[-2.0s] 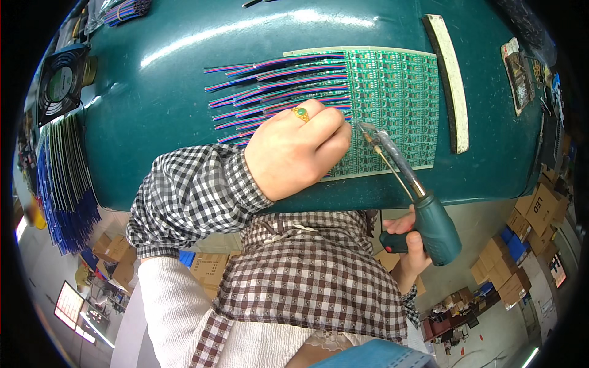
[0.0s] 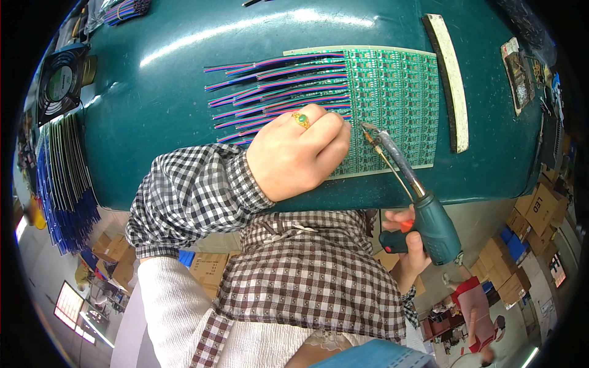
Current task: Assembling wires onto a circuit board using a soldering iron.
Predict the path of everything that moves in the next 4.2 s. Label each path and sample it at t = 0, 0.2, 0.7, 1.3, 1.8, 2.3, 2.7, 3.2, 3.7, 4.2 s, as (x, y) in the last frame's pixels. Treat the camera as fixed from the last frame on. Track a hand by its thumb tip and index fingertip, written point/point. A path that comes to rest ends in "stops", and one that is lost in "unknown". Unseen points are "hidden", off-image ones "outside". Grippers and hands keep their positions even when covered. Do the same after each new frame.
green soldering gun: (429, 217) (429, 217) (427, 216) (429, 217) (426, 216) (429, 218) (441, 214) (471, 198) (470, 195) (466, 202)
multicolored ribbon wire: (346, 118) (346, 118) (346, 118) (346, 117) (347, 118) (348, 119) (348, 115) (295, 121) stops
multicolored ribbon wire: hidden hidden hidden hidden hidden hidden hidden hidden (321, 23) (318, 67)
left hand: (324, 152)/(344, 126) (323, 153)/(343, 126) (323, 153)/(344, 126) (323, 152)/(345, 127) (323, 151)/(345, 126) (323, 152)/(345, 128) (323, 149)/(345, 124) (287, 12)/outside (315, 24)/(314, 12) (331, 73)/(333, 63)
right hand: (412, 234)/(411, 198) (412, 236)/(410, 201) (409, 236)/(409, 202) (411, 236)/(410, 202) (407, 235)/(410, 200) (410, 235)/(413, 202) (425, 233)/(423, 199) (464, 218)/(451, 186) (464, 214)/(449, 183) (460, 221)/(446, 190)

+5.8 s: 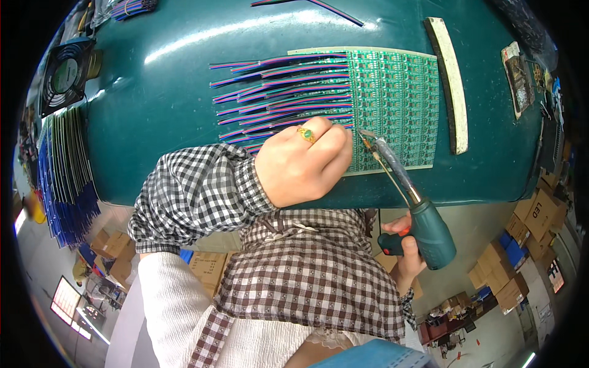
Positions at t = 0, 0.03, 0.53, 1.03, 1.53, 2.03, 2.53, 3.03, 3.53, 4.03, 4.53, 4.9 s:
right hand: (405, 241)/(408, 206) (404, 241)/(407, 206) (401, 238)/(402, 210) (410, 237)/(404, 215) (410, 239)/(409, 205) (407, 240)/(408, 206) (411, 241)/(412, 206) (408, 241)/(408, 208) (409, 241)/(411, 207) (408, 242)/(405, 213) (406, 239)/(398, 222) (409, 242)/(408, 210)

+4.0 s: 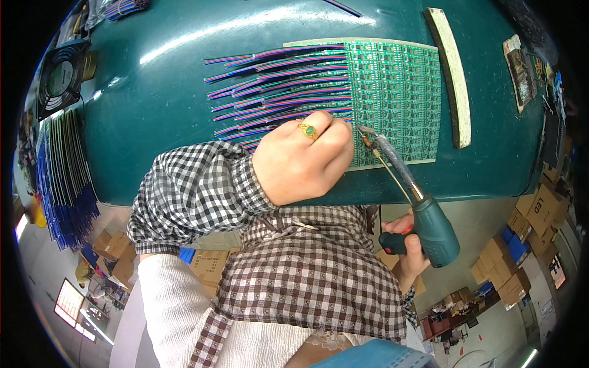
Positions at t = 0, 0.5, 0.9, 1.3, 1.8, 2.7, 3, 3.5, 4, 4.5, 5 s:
green soldering gun: (428, 219) (426, 217) (430, 218) (429, 218) (428, 218) (425, 218) (429, 220) (446, 213) (464, 209) (468, 211) (459, 217)
multicolored ribbon wire: (347, 120) (347, 120) (347, 120) (347, 120) (346, 120) (346, 120) (346, 121) (343, 119) (304, 119) stops
multicolored ribbon wire: (342, 6) (342, 6) (342, 6) (342, 6) (342, 6) (342, 6) (342, 6) (342, 6) (343, 13) outside (345, 129)
right hand: (410, 238)/(407, 209) (408, 236)/(400, 218) (411, 238)/(410, 206) (414, 237)/(410, 205) (410, 238)/(409, 206) (406, 237)/(406, 206) (410, 240)/(411, 205) (431, 236)/(427, 201) (456, 229)/(445, 196) (458, 232)/(446, 196) (449, 237)/(442, 201)

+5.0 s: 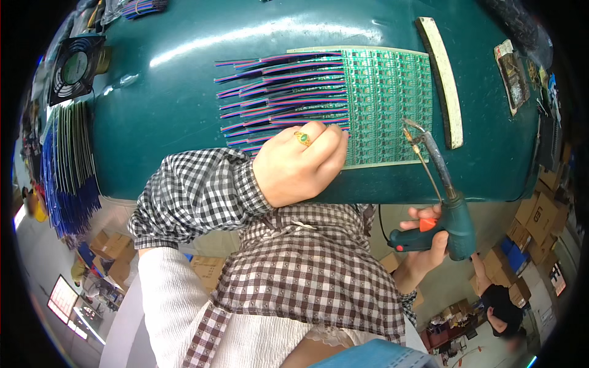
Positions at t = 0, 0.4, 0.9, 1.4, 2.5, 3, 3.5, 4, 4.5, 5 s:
green soldering gun: (455, 215) (438, 222) (425, 220) (422, 219) (428, 222) stops
right hand: (446, 235)/(437, 202) (424, 241)/(419, 210) (407, 239)/(407, 208) (403, 237)/(402, 211) (411, 243)/(410, 208) (406, 240)/(407, 209) (410, 243)/(412, 209) (406, 241)/(406, 211) (403, 241)/(405, 210) (407, 241)/(405, 215)

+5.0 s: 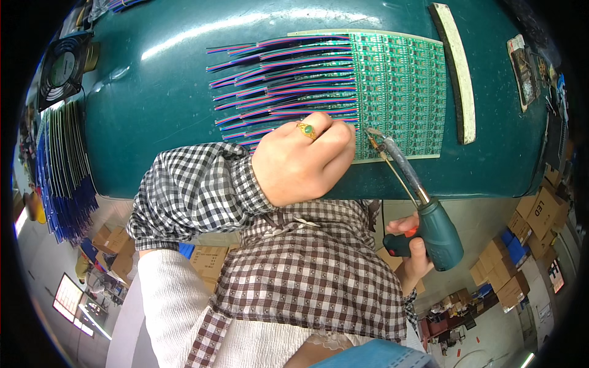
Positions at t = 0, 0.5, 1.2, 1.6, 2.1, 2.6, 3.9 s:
green soldering gun: (433, 222) (432, 221) (429, 219) (434, 218) (520, 327) (535, 327) (488, 203)
multicolored ribbon wire: hidden hidden hidden hidden outside outside (350, 129)
left hand: (330, 154)/(346, 136) (327, 154)/(350, 132) (330, 153)/(345, 134) (331, 150)/(346, 133) (328, 153)/(347, 130) (309, 160)/(339, 144) (325, 155)/(347, 141)
right hand: (414, 240)/(412, 211) (414, 241)/(411, 212) (411, 238)/(413, 204) (416, 238)/(417, 203) (519, 325)/(527, 308) (524, 322)/(529, 302) (489, 224)/(469, 195)

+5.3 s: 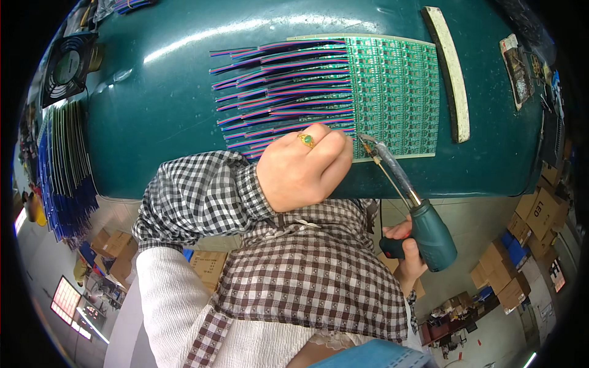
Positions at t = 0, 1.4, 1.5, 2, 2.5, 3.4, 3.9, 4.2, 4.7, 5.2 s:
green soldering gun: (427, 225) (426, 227) (426, 227) (424, 225) (426, 227) (427, 225) (442, 233) (476, 205) (536, 196) (541, 198)
left hand: (328, 160)/(346, 139) (328, 161)/(343, 143) (327, 161)/(342, 143) (328, 160)/(346, 138) (328, 161)/(346, 138) (326, 162)/(347, 137) (327, 160)/(351, 134) (308, 150)/(328, 139) (317, 141)/(337, 132) (311, 158)/(333, 137)
right hand: (405, 242)/(408, 210) (404, 244)/(408, 212) (404, 245)/(408, 212) (403, 241)/(407, 210) (407, 242)/(408, 213) (406, 245)/(406, 218) (418, 245)/(418, 213) (467, 212)/(458, 188) (533, 199)/(526, 179) (536, 180)/(534, 169)

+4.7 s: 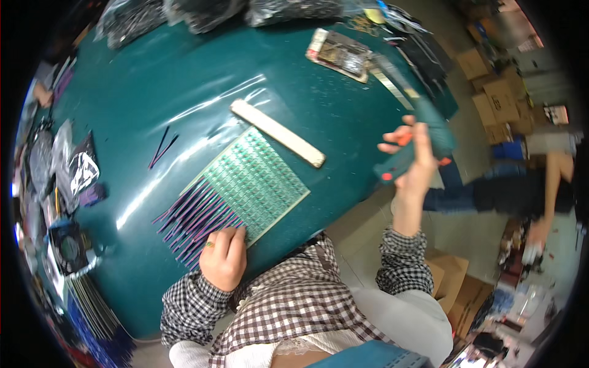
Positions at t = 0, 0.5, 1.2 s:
green soldering gun: (426, 118) (432, 112) (358, 225)
left hand: (236, 241)/(239, 229) (239, 253)/(239, 234) (245, 250)/(244, 231)
right hand: (422, 125)/(407, 118) (412, 109)/(406, 103) (357, 247)/(345, 228)

